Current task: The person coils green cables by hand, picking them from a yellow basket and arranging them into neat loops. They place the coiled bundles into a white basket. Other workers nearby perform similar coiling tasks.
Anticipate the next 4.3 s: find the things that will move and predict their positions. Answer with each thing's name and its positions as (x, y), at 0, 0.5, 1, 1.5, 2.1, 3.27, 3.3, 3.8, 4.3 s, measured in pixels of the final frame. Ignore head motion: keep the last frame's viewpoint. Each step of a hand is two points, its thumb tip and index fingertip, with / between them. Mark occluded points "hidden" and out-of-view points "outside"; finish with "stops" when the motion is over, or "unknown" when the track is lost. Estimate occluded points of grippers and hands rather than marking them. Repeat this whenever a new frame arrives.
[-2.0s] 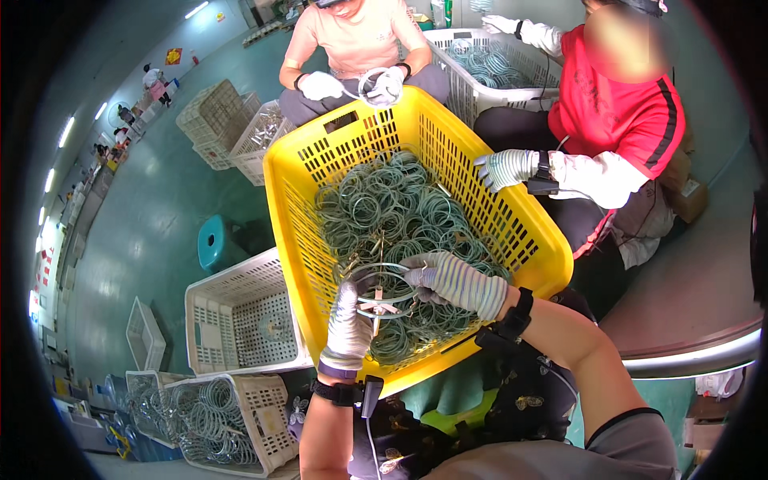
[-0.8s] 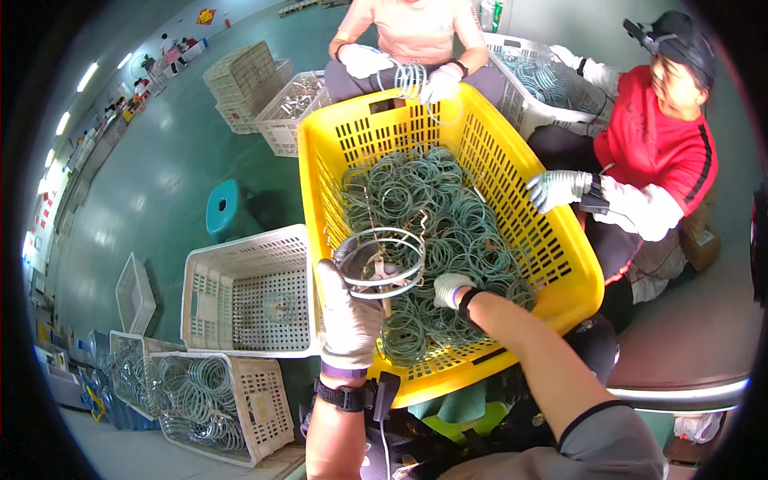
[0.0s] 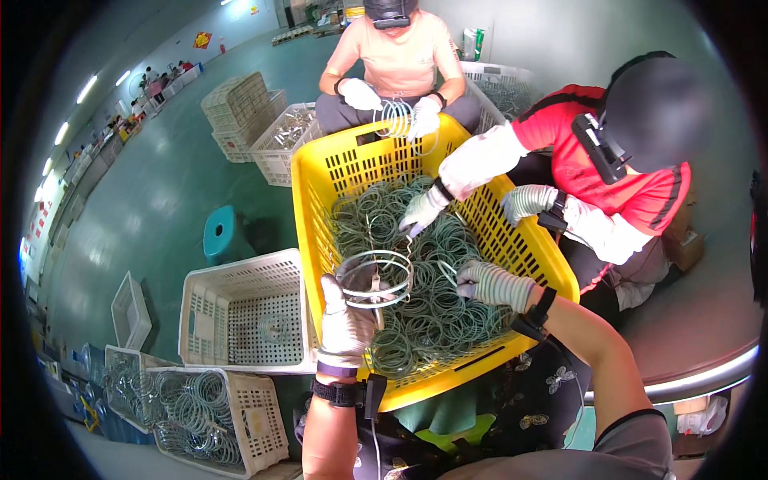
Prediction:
three-prong metal rack with green rings: (376, 278) (402, 303) (414, 313) (428, 316) (421, 320) (415, 307) (415, 308) (398, 277) (387, 280)
green ring: (451, 278) (411, 296) (439, 276) (435, 283) (424, 308) (417, 297) (416, 298) (398, 263) (388, 269)
left hand: (318, 278)/(358, 263) (339, 291)/(404, 282) (359, 301)/(414, 287) (392, 299)/(417, 288) (397, 310)/(402, 290) (379, 293)/(396, 284) (380, 293)/(397, 283) (348, 277)/(374, 264) (340, 275)/(363, 261)
right hand: (457, 289)/(455, 285) (442, 304)/(436, 304) (461, 260)/(453, 250) (450, 268)/(436, 259) (441, 294)/(433, 287) (438, 294)/(428, 285) (438, 294)/(428, 286) (442, 317)/(443, 314) (434, 340)/(433, 333)

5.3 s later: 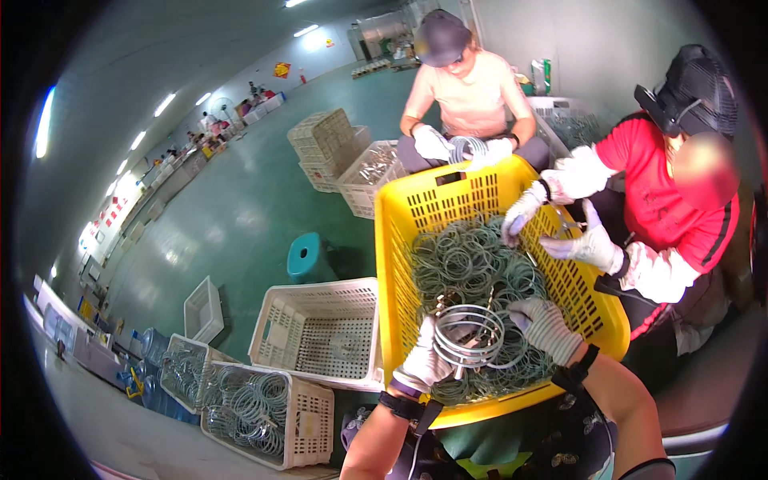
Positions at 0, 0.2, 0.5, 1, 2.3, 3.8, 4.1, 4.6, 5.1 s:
three-prong metal rack with green rings: (468, 336) (469, 339) (452, 330) (452, 338) (479, 336) (454, 307) (443, 305) (444, 304) (471, 317)
green ring: (499, 340) (513, 329) (510, 316) (500, 307) (491, 324) (456, 293) (445, 291) (446, 292) hidden
left hand: (424, 316)/(464, 314) (421, 320)/(466, 321) (403, 313)/(459, 312) (403, 317)/(465, 315) (464, 332)/(463, 309) (416, 308)/(442, 294) (407, 304)/(434, 294) (406, 304)/(433, 290) (455, 320)/(453, 299)
right hand: (516, 314)/(512, 309) (522, 305)/(520, 299) (524, 300)/(522, 293) (520, 297)/(518, 290) (513, 319)/(504, 309) (511, 315)/(508, 315) (494, 350)/(503, 343) (505, 332)/(510, 329) (523, 289)/(517, 277)

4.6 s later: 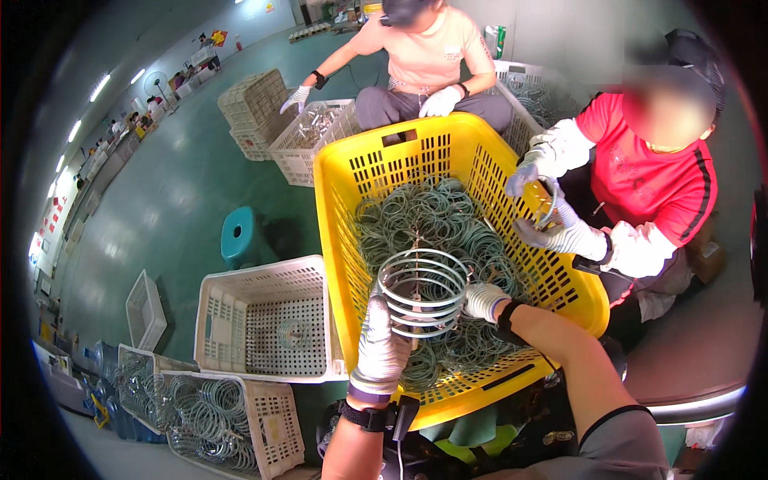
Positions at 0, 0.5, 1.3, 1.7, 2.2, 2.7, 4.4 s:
three-prong metal rack with green rings: (421, 292) (453, 304) (454, 311) (459, 313) (449, 308) (464, 311) (294, 293)
green ring: hidden (493, 287) (466, 294) (472, 297) (473, 300) (476, 289) hidden
left hand: (376, 297)/(404, 272) (437, 312)/(427, 281) (434, 317)/(427, 285) (437, 322)/(428, 285) (433, 321)/(419, 282) (440, 323)/(438, 287) (269, 292)/(290, 286)
right hand: (472, 306)/(476, 302) (512, 267)/(504, 253) (491, 283)/(482, 279) (496, 283)/(487, 281) (495, 288)/(488, 282) (498, 270)/(491, 261) (496, 288)/(486, 280)

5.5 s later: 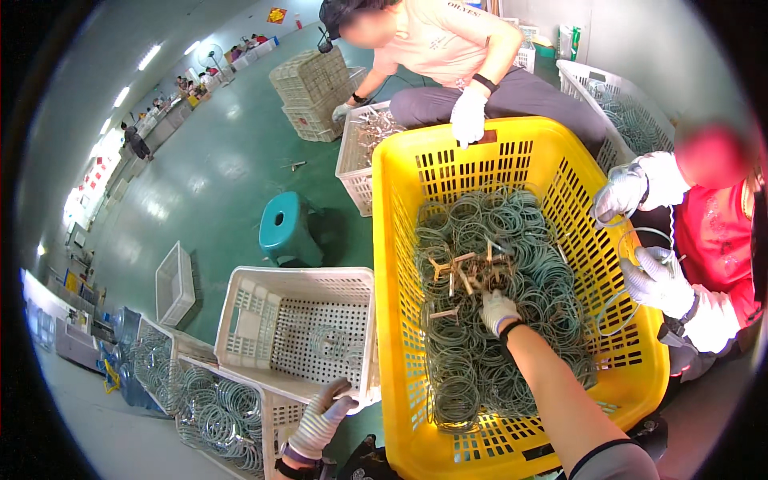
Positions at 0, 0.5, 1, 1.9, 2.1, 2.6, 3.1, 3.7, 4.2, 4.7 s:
three-prong metal rack: (492, 274) (524, 319) (555, 373) (521, 376) (515, 383) (506, 359) (520, 381) (492, 368) (474, 355) (543, 400)
green ring: hidden hidden hidden hidden hidden (526, 344) (546, 360) (519, 381) (575, 337) (566, 379)
three-prong metal rack: hidden hidden (574, 332) (560, 352) (559, 357) (566, 360) (569, 359) (538, 359) (560, 365) hidden
left hand: (351, 394)/(350, 377) (374, 443)/(372, 405) (539, 430)/(540, 382) (517, 401)/(498, 347) (513, 396)/(511, 346) (506, 367)/(507, 342) (538, 398)/(540, 367) (505, 377)/(485, 333) (466, 373)/(454, 325) (541, 412)/(544, 362)
right hand: (498, 308)/(497, 289) (534, 350)/(539, 343) (573, 377)/(570, 361) (555, 372)/(553, 361) (553, 385)/(551, 371) (570, 378)/(558, 365) (567, 360)/(560, 356) (541, 365)/(542, 345) (592, 335)/(585, 319) (581, 363)/(568, 346)

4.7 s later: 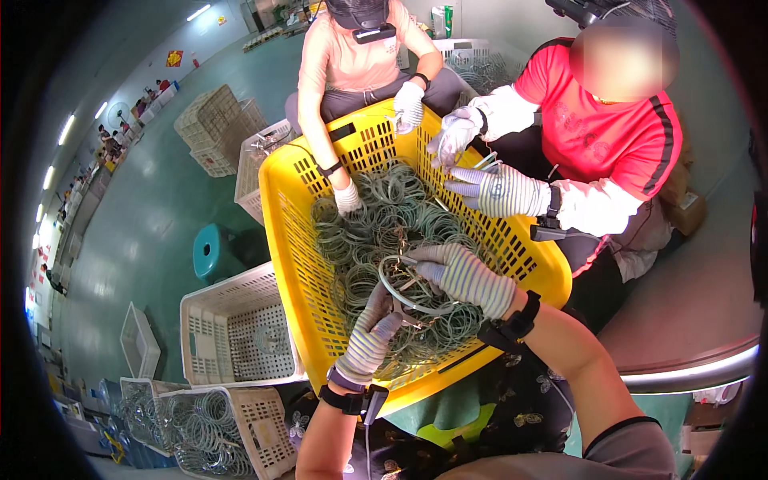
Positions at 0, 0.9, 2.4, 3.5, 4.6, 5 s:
three-prong metal rack: (404, 308) (390, 322) (390, 316) (376, 308) (343, 281) (340, 293)
green ring: (415, 286) (407, 300) (395, 310) (374, 300) (341, 276) (336, 289)
left hand: (399, 315)/(392, 278) (365, 297)/(383, 288) (370, 311)/(372, 275) (353, 300)/(355, 271) (312, 273)/(321, 255) (301, 285)/(322, 267)
right hand: (420, 268)/(406, 259) (419, 282)/(414, 275) (405, 284)/(393, 284) (403, 292)/(400, 302) (414, 319)/(417, 314) (413, 274)/(408, 263)

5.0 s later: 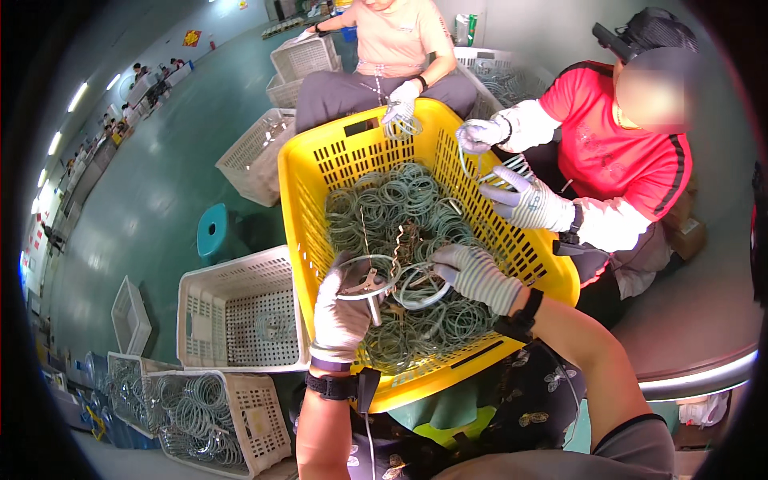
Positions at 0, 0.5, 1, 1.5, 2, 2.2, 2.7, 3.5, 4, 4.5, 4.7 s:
three-prong metal rack: (368, 282) (415, 323) (418, 317) (422, 321) (402, 301) (419, 316) (423, 311) (416, 323) (420, 317) (416, 308) (414, 308)
green ring: (365, 277) (417, 318) (416, 326) (414, 324) (402, 297) (423, 318) (422, 312) (421, 328) hidden hidden hidden
green ring: (421, 284) (450, 263) (432, 270) (429, 240) (460, 266) (440, 274) (439, 264) (428, 297) (425, 304) (420, 295) (417, 294)
left hand: (330, 270)/(351, 255) (376, 290)/(418, 269) (389, 303)/(415, 270) (407, 325)/(409, 269) (350, 287)/(387, 263) (384, 291)/(410, 273) (381, 291)/(410, 274) (405, 289)/(421, 282) (409, 300)/(417, 283) (392, 287)/(404, 280) (390, 286)/(406, 279)
right hand: (436, 270)/(431, 260) (464, 251)/(457, 235) (456, 263)/(450, 255) (460, 251)/(452, 243) (464, 254)/(452, 246) (450, 263)/(437, 254) (446, 257)/(435, 254) (443, 279)/(440, 276) (431, 285)/(429, 292) (439, 300)/(433, 302) (439, 300)/(434, 302)

